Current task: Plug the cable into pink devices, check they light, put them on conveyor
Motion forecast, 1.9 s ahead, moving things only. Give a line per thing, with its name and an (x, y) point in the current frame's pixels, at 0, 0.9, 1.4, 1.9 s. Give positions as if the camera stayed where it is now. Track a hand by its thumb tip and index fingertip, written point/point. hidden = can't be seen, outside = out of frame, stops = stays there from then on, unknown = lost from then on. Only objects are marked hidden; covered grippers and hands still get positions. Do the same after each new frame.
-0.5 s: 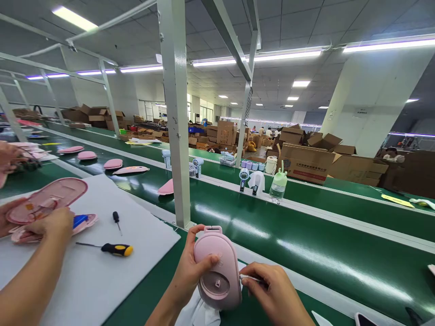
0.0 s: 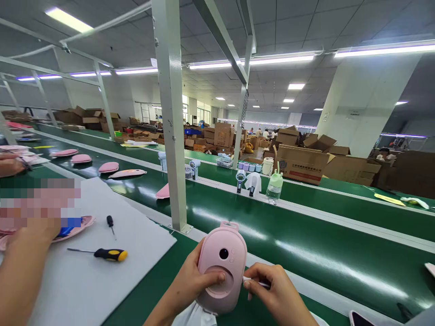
white charging cable: (247, 282) (247, 288) (255, 274) (266, 258)
pink oval device: (222, 269) (213, 270) (227, 274) (234, 280)
left hand: (227, 272)/(221, 240) (216, 272)/(215, 239) (225, 296)/(226, 247) (238, 297)/(239, 251)
right hand: (244, 279)/(240, 289) (239, 294)/(236, 301) unknown

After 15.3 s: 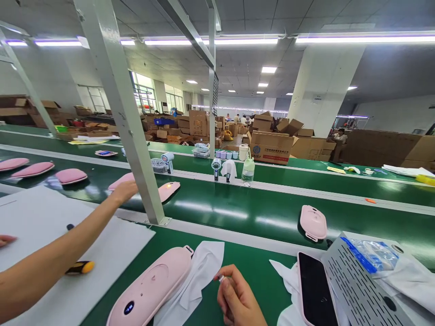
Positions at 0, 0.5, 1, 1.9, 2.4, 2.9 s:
white charging cable: (222, 279) (242, 294) (265, 310) (286, 252) (281, 244) (224, 297)
pink oval device: (151, 288) (151, 288) (143, 297) hidden hidden (172, 294)
pink oval device: hidden (205, 306) (235, 267) (258, 206) (255, 208) (254, 212)
right hand: (223, 274)/(215, 283) (226, 293)/(223, 273) (261, 246)/(261, 241) (267, 190)/(267, 192) (266, 190)/(266, 192) (209, 261)/(205, 251)

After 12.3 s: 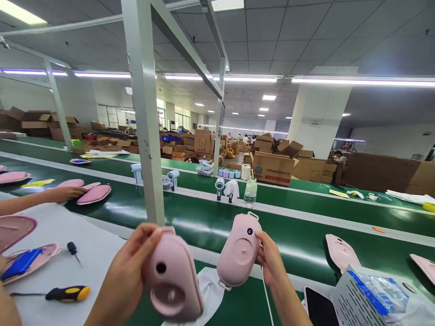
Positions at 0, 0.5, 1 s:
white charging cable: (266, 292) (240, 272) (252, 300)
pink oval device: (239, 250) (218, 225) (218, 229)
pink oval device: (171, 276) (183, 282) (193, 287)
right hand: (254, 229)/(256, 237) (230, 206)/(229, 208) (220, 260)/(217, 268)

